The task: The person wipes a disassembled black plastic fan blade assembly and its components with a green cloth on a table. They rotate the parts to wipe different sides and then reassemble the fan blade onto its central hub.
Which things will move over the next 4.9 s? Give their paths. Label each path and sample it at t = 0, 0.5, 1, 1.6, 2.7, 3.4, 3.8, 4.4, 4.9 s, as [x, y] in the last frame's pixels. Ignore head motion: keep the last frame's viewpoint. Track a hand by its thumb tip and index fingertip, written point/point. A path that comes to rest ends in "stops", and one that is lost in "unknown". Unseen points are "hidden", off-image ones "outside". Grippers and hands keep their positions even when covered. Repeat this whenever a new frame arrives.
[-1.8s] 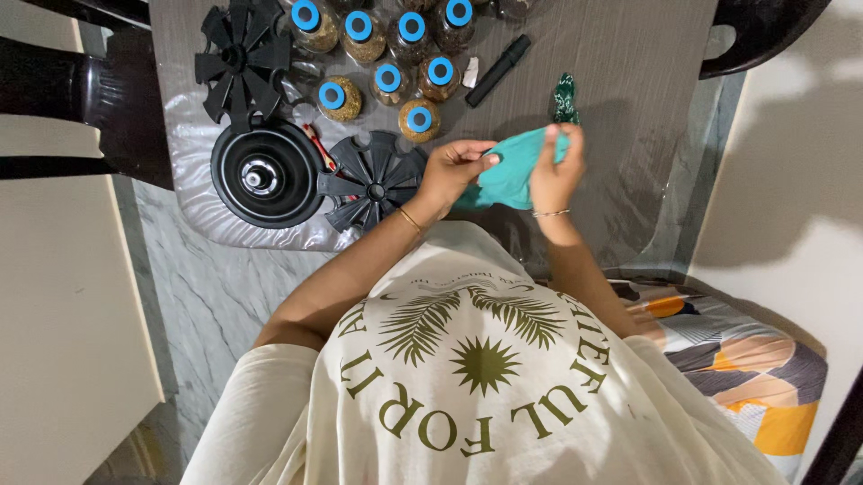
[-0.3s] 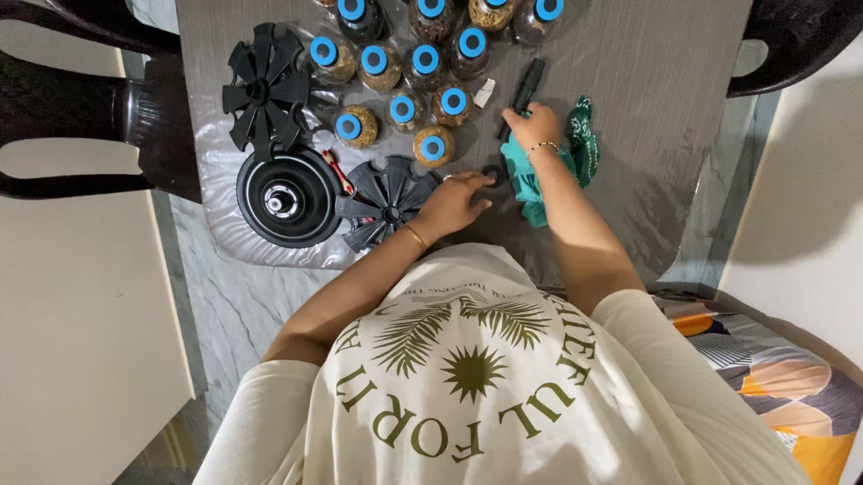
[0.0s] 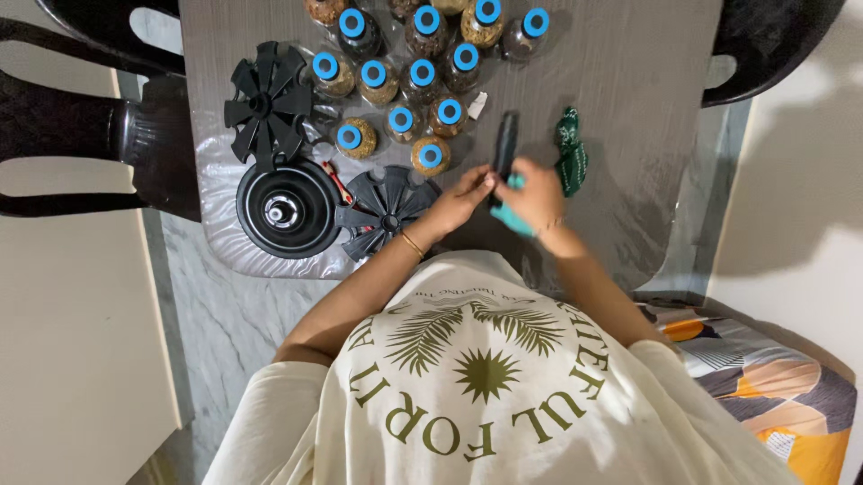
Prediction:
teal cloth: [511, 209] [514, 226] [472, 226] [524, 205] [391, 263] [406, 262] [440, 274] [386, 301] [374, 303]
black plastic tube: [504, 151] [484, 178] [441, 250] [433, 229] hidden [336, 258] [316, 219] [341, 242] [325, 225]
left hand: [491, 185]/[494, 176] [478, 220]/[476, 190] [444, 274]/[438, 246] [430, 263]/[430, 247] [307, 207]/[294, 208] [264, 212]/[262, 212] [206, 190]/[210, 195] [236, 191]/[236, 194] [245, 187]/[248, 179]
right hand: [492, 180]/[511, 175] [553, 225]/[560, 191] [479, 217]/[503, 190] [573, 169]/[531, 142] [397, 299]/[395, 256] [413, 305]/[392, 246] [443, 304]/[445, 288] [413, 309]/[398, 303] [403, 320]/[383, 304]

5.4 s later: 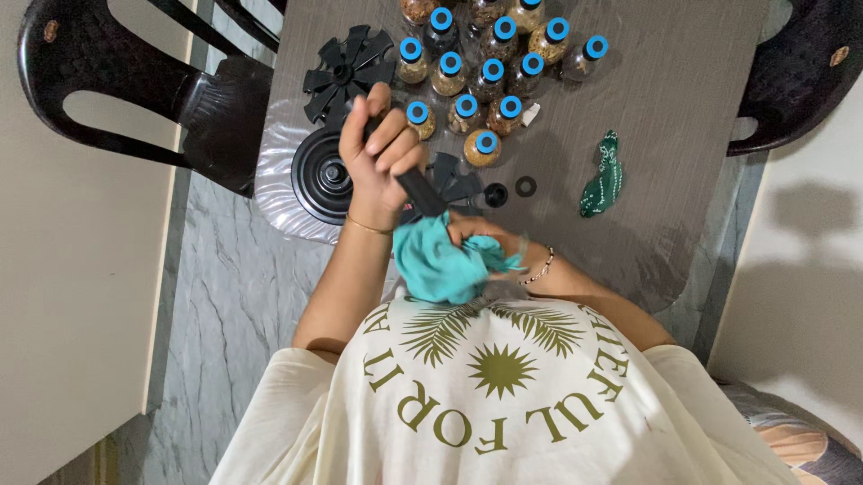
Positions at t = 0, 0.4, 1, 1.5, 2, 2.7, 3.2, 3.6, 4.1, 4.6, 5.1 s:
teal cloth: [442, 260] [440, 270] [458, 260] [457, 245] [458, 263] [522, 228] [532, 230] [541, 202] [540, 197] [547, 209] [535, 190]
black plastic tube: [405, 171] [392, 164] [407, 156] [409, 135] [358, 122] [432, 124] [550, 151] [557, 138] [546, 122] stops
black fan-shaped disc: [442, 189] [442, 189] [442, 189] [442, 189] [442, 189] [442, 189] [442, 189] [442, 189] [442, 189] [446, 174] [421, 153]
left hand: [360, 88]/[373, 107] [368, 117]/[384, 132] [390, 118]/[411, 125] [437, 116]/[439, 114] [335, 80]/[363, 105] [419, 120]/[428, 124] [494, 215]/[490, 172] [435, 246]/[429, 198] [427, 245]/[425, 199] [433, 237]/[427, 188] [376, 210]/[375, 163]
right hand: [453, 274]/[436, 254] [469, 279]/[447, 254] [442, 262]/[427, 254] [468, 260]/[456, 245] [487, 284]/[475, 268] [507, 205]/[515, 202] [515, 195]/[517, 174] [539, 160]/[544, 147] [537, 151]/[569, 125] [553, 165]/[571, 159] [568, 129]/[561, 139]

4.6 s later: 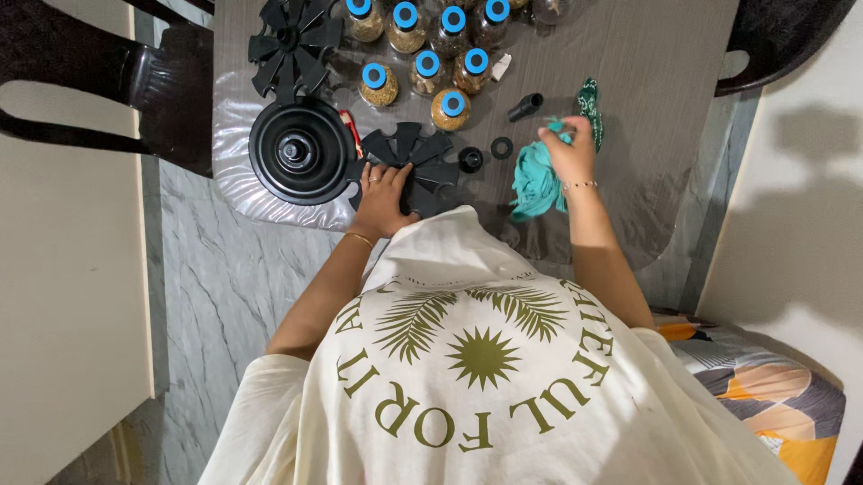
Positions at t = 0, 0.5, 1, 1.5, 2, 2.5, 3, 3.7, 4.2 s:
teal cloth: [538, 178] [520, 163] [370, 174] [332, 172] [292, 161] [340, 144] [333, 154] [289, 121] [297, 112]
black fan-shaped disc: [406, 168] [361, 157] [312, 261] [133, 275] outside outside [53, 227] outside outside
left hand: [419, 217]/[409, 165] [354, 196]/[349, 144] [341, 211]/[371, 154] [299, 221]/[345, 122] [262, 198]/[338, 140] [209, 137]/[312, 99] [205, 143]/[278, 86] [173, 174]/[214, 89] [157, 213]/[177, 123]
right hand: [542, 130]/[561, 122] [552, 93]/[545, 105] [389, 215]/[380, 175] [357, 228]/[347, 197] [327, 228]/[312, 187] [361, 219]/[355, 175] [336, 187]/[337, 142] [327, 199]/[313, 150] [313, 183]/[316, 123]

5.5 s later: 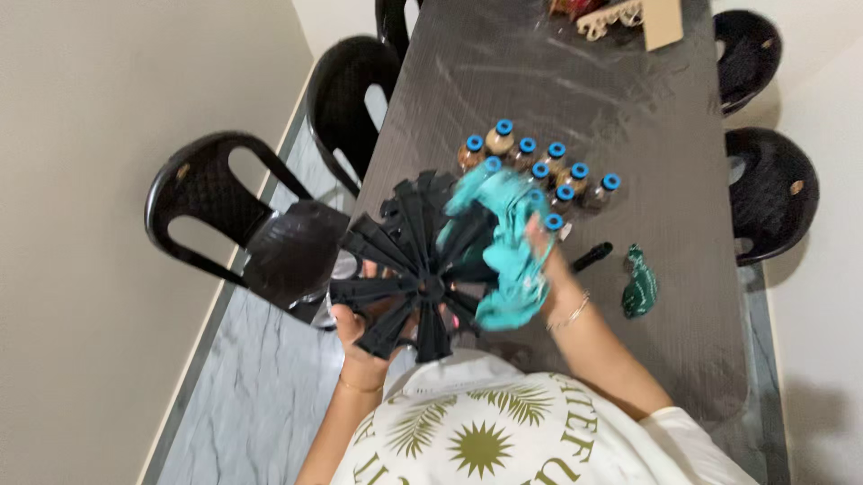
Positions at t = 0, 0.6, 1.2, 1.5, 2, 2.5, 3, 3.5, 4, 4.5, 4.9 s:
teal cloth: [506, 245] [536, 253] [516, 255] [425, 283] [411, 291] [431, 281] [477, 263] [440, 292] [461, 229] [529, 189] [511, 211]
black fan-shaped disc: [426, 286] [426, 224] [417, 244] [420, 234] [424, 235] [422, 260] [354, 242] [408, 296] [431, 290] [438, 288] [433, 282]
left hand: [333, 315]/[377, 255] [319, 296]/[375, 253] [344, 280]/[374, 246] [362, 287]/[397, 260] [369, 292]/[393, 265] [390, 295]/[404, 265] [332, 304]/[332, 276] [429, 319]/[416, 270] [405, 345]/[402, 296] [373, 347]/[393, 294] [365, 338]/[384, 277]
right hand: [532, 217]/[506, 191] [499, 270]/[504, 239] [492, 306]/[488, 268] [417, 355]/[393, 338] [399, 334]/[387, 305] [417, 292]/[420, 275] [470, 285]/[480, 267] [446, 288]/[446, 239] [450, 273]/[471, 220] [514, 221]/[528, 176] [533, 168]/[495, 173]

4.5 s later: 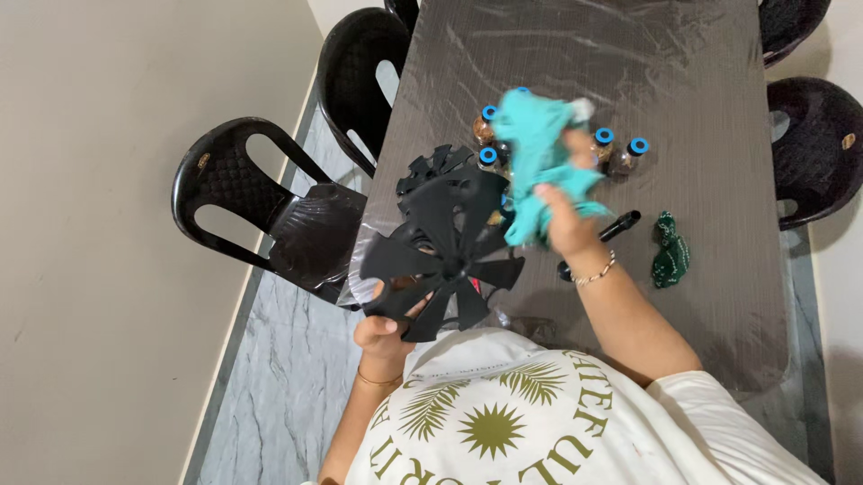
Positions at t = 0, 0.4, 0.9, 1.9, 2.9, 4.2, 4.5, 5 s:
teal cloth: [542, 159] [526, 184] [509, 238] [468, 304] [475, 315] [548, 293] [555, 296] [538, 304]
black fan-shaped disc: [452, 267] [446, 261] [429, 239] [407, 229] [429, 235] [492, 244] [486, 243] [470, 219]
left hand: [388, 327]/[406, 274] [379, 318]/[396, 258] [372, 311]/[372, 242] [373, 310]/[352, 249] [417, 314]/[401, 269] [474, 284]/[456, 253] [473, 283]/[461, 254] [455, 267]/[426, 239]
right hand: [526, 194]/[541, 145] [548, 138]/[508, 145] [503, 198]/[497, 200] [463, 281]/[447, 286] [462, 320]/[462, 323] [526, 293]/[536, 300] [534, 294]/[538, 296] [540, 270]/[517, 272]

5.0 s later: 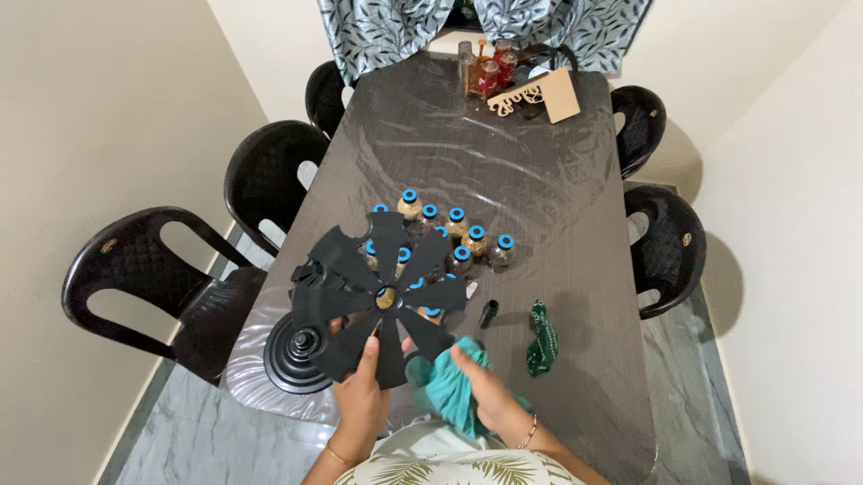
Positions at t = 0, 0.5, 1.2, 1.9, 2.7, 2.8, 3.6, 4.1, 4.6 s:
teal cloth: [453, 384] [440, 389] [436, 373] [517, 321] [458, 364] [481, 351] [516, 310] [474, 376] [521, 324]
black fan-shaped disc: [387, 298] [411, 294] [403, 288] [444, 290] [412, 291] [425, 297] [438, 342] [426, 298] [446, 353]
left hand: [370, 346]/[343, 317] [404, 341]/[396, 314] [397, 339]/[390, 317] [381, 350]/[422, 319] [352, 325]/[378, 306] [376, 332]/[391, 320] [386, 380]/[419, 346] [358, 338]/[379, 314] [396, 384]/[427, 361]
right hand: [455, 348]/[434, 350] [425, 387]/[419, 368] [420, 371]/[421, 349] [470, 343]/[475, 321] [435, 384]/[428, 364] [455, 361]/[460, 331] [475, 330]/[478, 307] [455, 376]/[448, 346] [504, 315]/[510, 280]

